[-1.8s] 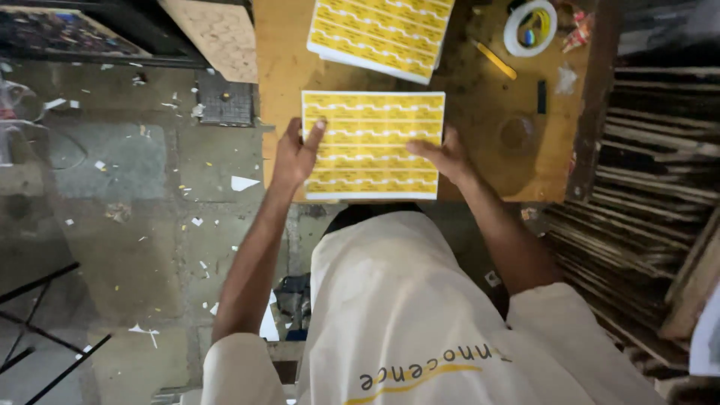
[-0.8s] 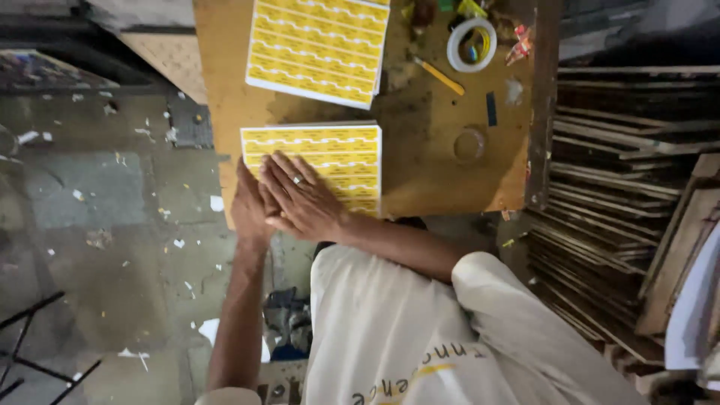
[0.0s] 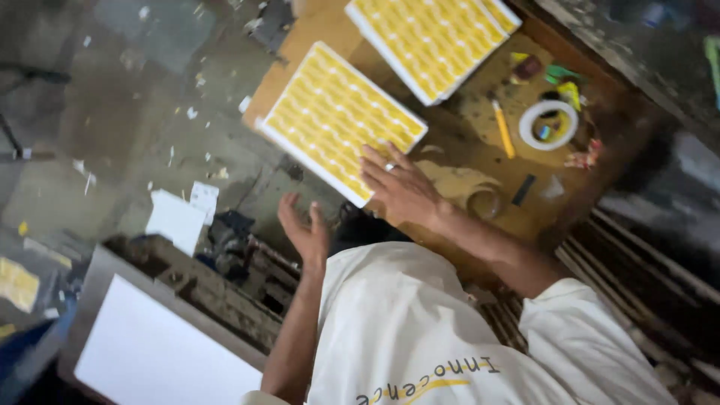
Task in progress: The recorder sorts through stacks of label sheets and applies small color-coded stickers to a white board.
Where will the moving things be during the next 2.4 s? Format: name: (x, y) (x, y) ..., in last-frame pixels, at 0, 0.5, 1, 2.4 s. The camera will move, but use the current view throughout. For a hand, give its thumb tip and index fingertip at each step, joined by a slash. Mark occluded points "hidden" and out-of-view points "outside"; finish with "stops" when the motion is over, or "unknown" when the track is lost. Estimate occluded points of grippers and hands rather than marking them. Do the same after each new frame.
yellow label sheet: (341, 121) (329, 111) (314, 147) (181, 369)
yellow utility knife: (503, 129) (503, 129) (503, 129) (467, 154)
left hand: (314, 205)/(295, 196) (327, 229)/(318, 222) (311, 211)/(316, 206) (232, 352)/(196, 376)
right hand: (376, 197)/(361, 173) (377, 160)/(364, 160) (399, 203)/(398, 192) (455, 174)/(456, 174)

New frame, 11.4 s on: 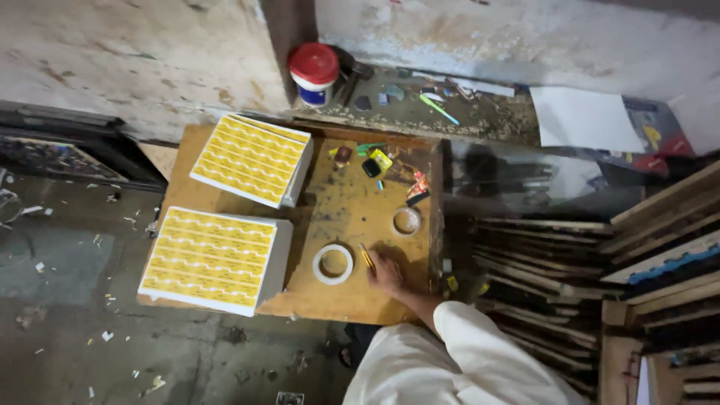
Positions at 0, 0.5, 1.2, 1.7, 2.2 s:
yellow utility knife: (367, 258) (390, 273) stops
tub with red lid: (314, 73) (314, 73) (314, 73) (324, 93) (390, 182)
blue and green foam block: (382, 99) (382, 99) (442, 101) (452, 102) (449, 103)
right hand: (369, 264)/(368, 248) (402, 132)/(410, 114) (438, 118)/(438, 105) (450, 116)/(450, 103) (444, 119)/(444, 108)

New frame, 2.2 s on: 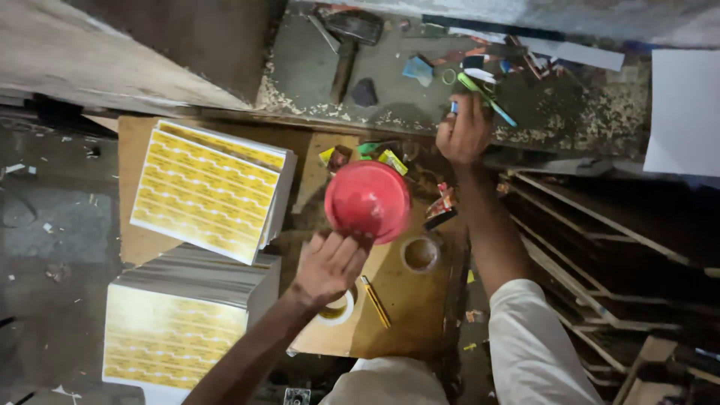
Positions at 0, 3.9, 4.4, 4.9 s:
blue and green foam block: (454, 107) (86, 323) outside outside
left hand: (354, 255)/(361, 241) outside outside outside
right hand: (448, 117)/(451, 98) (185, 319)/(158, 309) outside/(316, 383) outside

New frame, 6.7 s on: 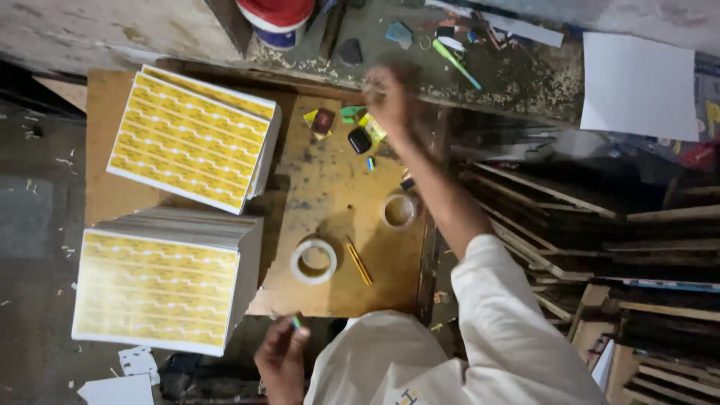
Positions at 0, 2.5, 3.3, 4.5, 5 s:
blue and green foam block: (297, 323) (277, 326) outside outside outside
left hand: (305, 331)/(296, 319) (256, 322)/(282, 309) outside outside outside

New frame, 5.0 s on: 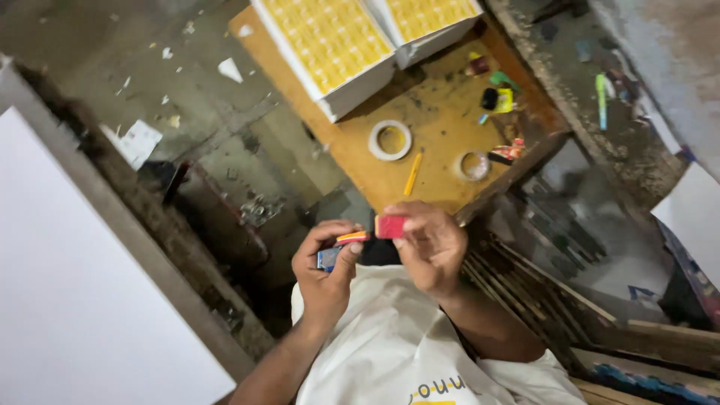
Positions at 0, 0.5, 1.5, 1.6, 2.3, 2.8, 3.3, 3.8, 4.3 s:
yellow utility knife: (413, 173) (413, 173) (413, 173) (413, 173) (413, 173) (413, 173) (413, 173) (454, 132) (488, 115)
blue and green foam block: (327, 259) (446, 232) (530, 201) (516, 209) (444, 226) (451, 233) (421, 211) (317, 275) (286, 305)
red and orange foam block: (351, 237) (476, 223) (543, 192) (531, 202) (470, 220) (464, 219) (435, 187) (322, 247) (285, 289)
red and orange foam block: (390, 226) (519, 230) (593, 196) (588, 200) outside outside hidden hidden hidden
left hand: (360, 245)/(351, 234) (474, 223)/(462, 221) (552, 198)/(532, 193) (537, 203)/(522, 199) (466, 218)/(463, 205) (476, 228)/(465, 203) (447, 201)/(426, 175) (340, 253)/(320, 233) (301, 290)/(269, 288)
right hand: (404, 237)/(409, 221) (529, 229)/(629, 205) (611, 205)/(658, 158) (603, 204)/(618, 163) outside outside (468, 156)/(469, 133) (450, 161)/(451, 129) (474, 143)/(486, 114)

